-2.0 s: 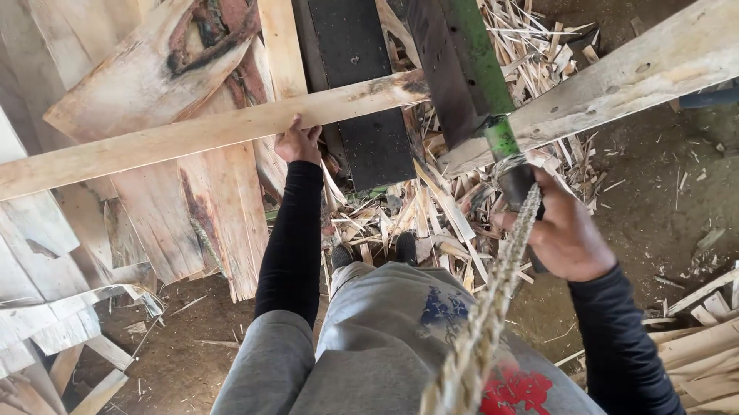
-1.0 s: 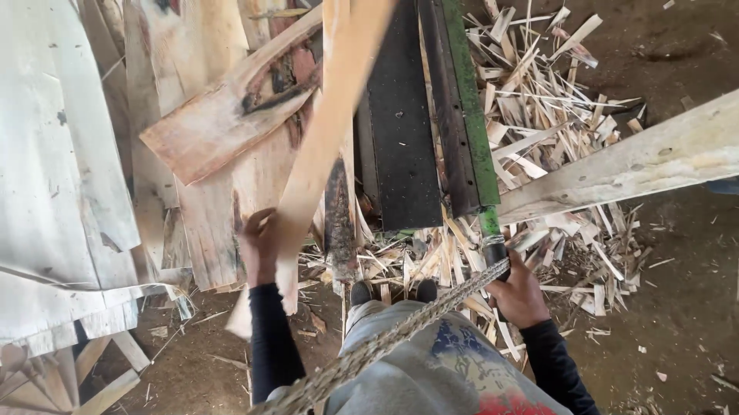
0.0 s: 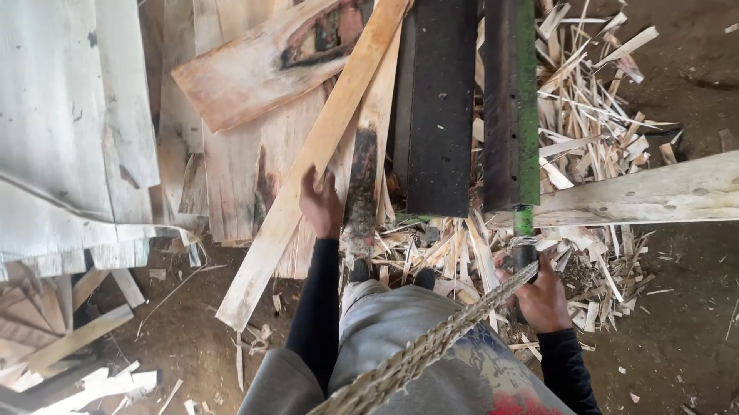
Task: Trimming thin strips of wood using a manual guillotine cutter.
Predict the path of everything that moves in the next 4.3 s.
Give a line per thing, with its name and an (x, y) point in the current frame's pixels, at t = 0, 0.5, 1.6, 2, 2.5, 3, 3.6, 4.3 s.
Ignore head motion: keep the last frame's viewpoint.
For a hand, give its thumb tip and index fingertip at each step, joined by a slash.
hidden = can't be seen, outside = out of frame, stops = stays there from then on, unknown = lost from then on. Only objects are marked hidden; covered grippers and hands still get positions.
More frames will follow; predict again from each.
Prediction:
green guillotine blade lever: (515, 133) (520, 137) (525, 140) (524, 142) (525, 137) (528, 138) (495, 148) (548, 108)
long tan wood strip: (314, 156) (316, 158) (247, 158) (238, 160) (265, 115) (273, 111) (270, 124) (326, 153)
left hand: (328, 175)/(312, 166) (323, 174)/(302, 152) (257, 184)/(236, 151) (261, 153)/(261, 160) (295, 124)/(281, 117) (315, 121)/(303, 116) (314, 126)/(302, 122) (327, 166)/(329, 162)
right hand: (500, 273)/(508, 263) (501, 277)/(509, 266) (503, 277)/(514, 263) (505, 278)/(519, 259) (508, 280)/(515, 259) (514, 285)/(528, 269) (485, 275)/(504, 260) (445, 286)/(444, 276)

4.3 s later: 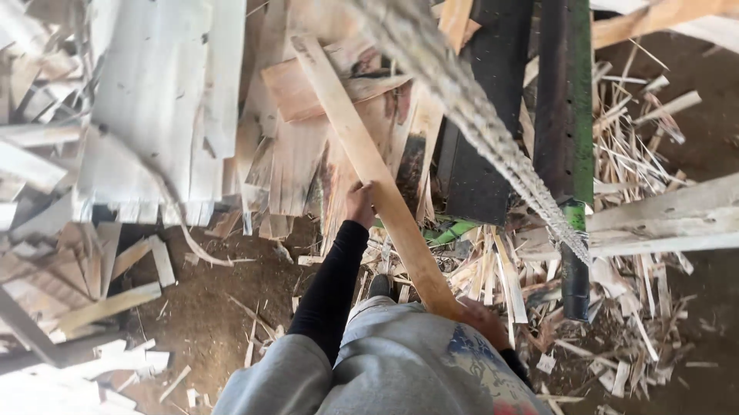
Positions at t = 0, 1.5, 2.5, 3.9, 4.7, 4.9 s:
green guillotine blade lever: (568, 133) (568, 133) (568, 133) (568, 133) (561, 166) (592, 150)
long wood strip with dark bark end: (425, 121) (425, 121) (443, 112) (380, 109) (363, 139) (363, 140)
left hand: (371, 184)/(372, 181) (154, 241)/(149, 230) (416, 222)/(409, 217) (419, 137)/(417, 135) (442, 156)/(441, 157) (441, 156)/(440, 157)
right hand: (466, 317)/(465, 308) (263, 218)/(264, 196) (450, 270)/(448, 263) (555, 231)/(568, 219) (536, 285)/(559, 259) (572, 275)/(588, 258)

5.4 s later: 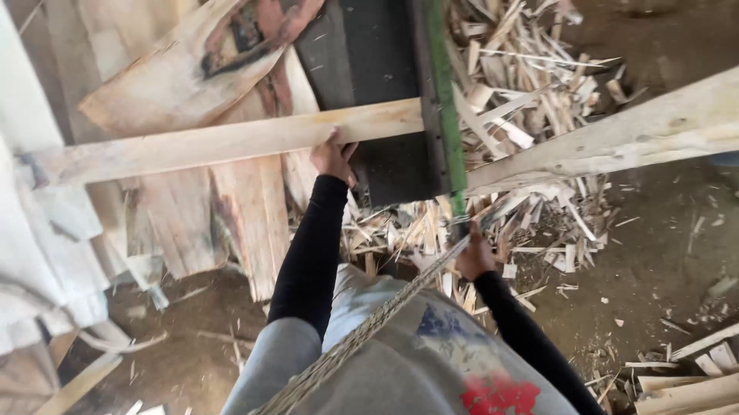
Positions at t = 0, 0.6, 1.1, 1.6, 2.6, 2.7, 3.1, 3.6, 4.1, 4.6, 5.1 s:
green guillotine blade lever: (441, 121) (458, 98) (458, 101) (463, 102) (476, 113) (450, 126) (466, 111) (436, 66) stops
long wood strip with dark bark end: (225, 143) (323, 115) (287, 137) (253, 151) (247, 111) (241, 114) (242, 142) (282, 200) (114, 245) hidden hidden
left hand: (331, 123)/(330, 121) (283, 188)/(284, 180) (290, 176)/(303, 175) (264, 150)/(269, 148) (237, 122)/(238, 116) (238, 123)/(239, 118) (227, 154)/(229, 147) (260, 213)/(258, 203) (75, 296)/(86, 276) (169, 264)/(138, 249) (204, 216)/(202, 208)
right hand: (449, 239)/(465, 220) (462, 248)/(470, 222) (469, 245)/(481, 224) (473, 249)/(486, 225) (490, 246)/(501, 228) (468, 250)/(484, 233) (476, 240)/(489, 236) (450, 206)/(454, 196) (334, 225)/(328, 216) (246, 262)/(247, 242) (268, 246)/(272, 233)

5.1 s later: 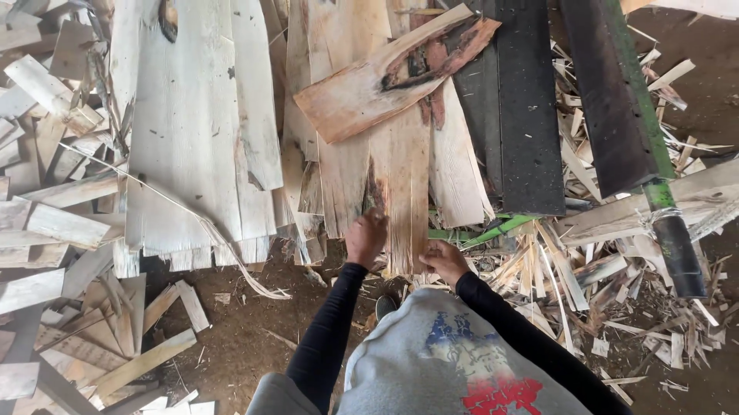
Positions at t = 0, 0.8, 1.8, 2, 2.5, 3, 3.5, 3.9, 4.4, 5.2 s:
green guillotine blade lever: (614, 110) (614, 110) (614, 110) (614, 110) (614, 110) (614, 110) (614, 110) (642, 133) (600, 150) (578, 162)
wide veneer sheet with knot hole: (390, 78) (396, 84) (523, 185) (543, 179) (544, 163) (537, 161) (549, 148) (547, 133) (537, 138) (538, 143)
left hand: (384, 215)/(379, 210) (358, 146)/(367, 144) (488, 257)/(486, 252) (504, 257)/(502, 250) (535, 240)/(529, 230) (524, 235)/(523, 225) (530, 217)/(525, 206) (543, 184)/(534, 176) (535, 179)/(521, 155) (530, 181)/(516, 149)
right hand: (421, 255)/(422, 246) (447, 244)/(445, 238) (561, 261)/(550, 249) (573, 262)/(563, 253) (589, 243)/(582, 238) (570, 240)/(561, 240) (704, 219)/(656, 222) (642, 252)/(659, 212) (605, 258)/(628, 222) (579, 269)/(599, 237)

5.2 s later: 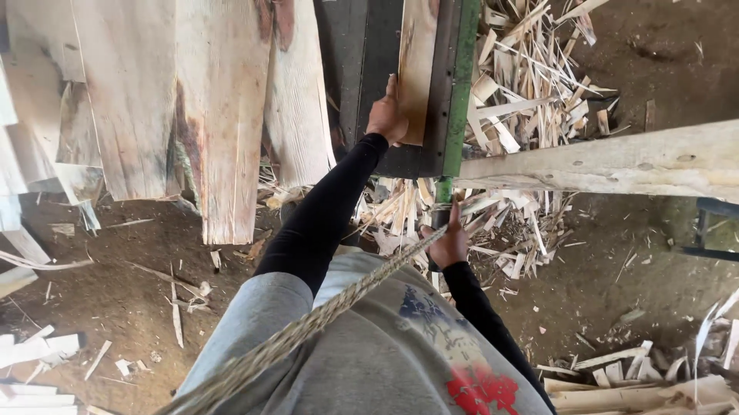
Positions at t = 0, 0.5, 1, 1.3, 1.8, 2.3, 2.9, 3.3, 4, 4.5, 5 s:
green guillotine blade lever: (455, 104) (480, 101) (481, 100) (468, 113) (468, 89) (479, 76) (456, 72) stops
wide veneer sheet with knot hole: (417, 69) (383, 94) (405, 101) (405, 103) (359, 101) hidden hidden hidden hidden hidden hidden
veneer offcut with dark notched end: hidden hidden hidden hidden hidden hidden (489, 75) (489, 75) (480, 58) outside (668, 12)
left hand: (398, 121)/(389, 75) (325, 130)/(336, 114) (332, 83)/(335, 64) (334, 82)/(333, 58) (316, 132)/(321, 123) (48, 1)/outside (380, 120)/(371, 90) (392, 127)/(377, 96) (388, 130)/(370, 98) (387, 126)/(373, 95) (396, 116)/(385, 92)
right hand: (426, 229)/(455, 196) (449, 240)/(477, 192) (466, 237)/(499, 186) (450, 236)/(478, 194) (442, 232)/(466, 202) (451, 228)/(462, 206) (458, 229)/(448, 203) (400, 188)/(406, 186) (400, 168)/(403, 176) (456, 163)/(456, 164) (533, 139)/(530, 139)

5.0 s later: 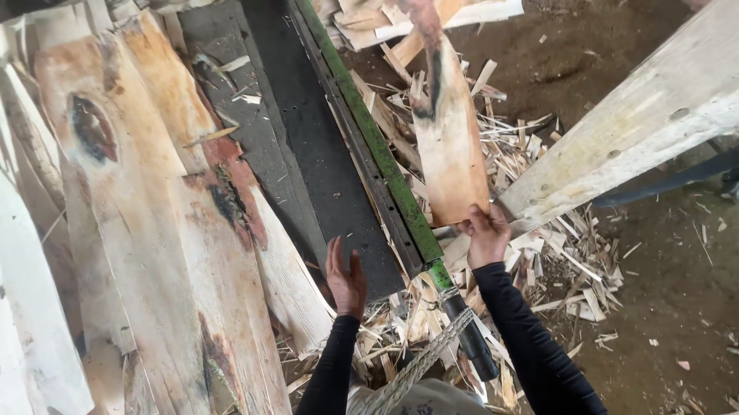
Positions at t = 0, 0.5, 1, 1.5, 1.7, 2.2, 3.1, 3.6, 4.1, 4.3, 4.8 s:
green guillotine blade lever: (379, 156) (379, 156) (379, 156) (392, 191) (394, 192) (407, 182) (396, 192) (404, 205) (396, 209) (397, 204) (396, 196)
veneer offcut with dark notched end: (448, 138) (392, 168) (249, 263) (285, 277) (299, 247) (307, 225) (308, 239) (315, 227) (284, 237) (282, 230) (292, 213)
left hand: (354, 251)/(337, 237) (406, 225)/(390, 223) (294, 292)/(292, 278) (279, 282)/(284, 269) (276, 238)/(281, 237) (277, 223)/(277, 220) (349, 250)/(346, 255) (347, 237)/(346, 241) (318, 251)/(313, 251) (329, 249)/(300, 240) (349, 219)/(328, 222)
right hand: (473, 208)/(472, 209) (441, 231)/(439, 227) (449, 289)/(447, 253) (435, 333)/(431, 273) (438, 328)/(443, 269) (456, 313)/(450, 258) (439, 318)/(449, 293) (452, 315)/(451, 290) (436, 321)/(443, 298) (437, 319)/(445, 295) (436, 314)/(447, 289)

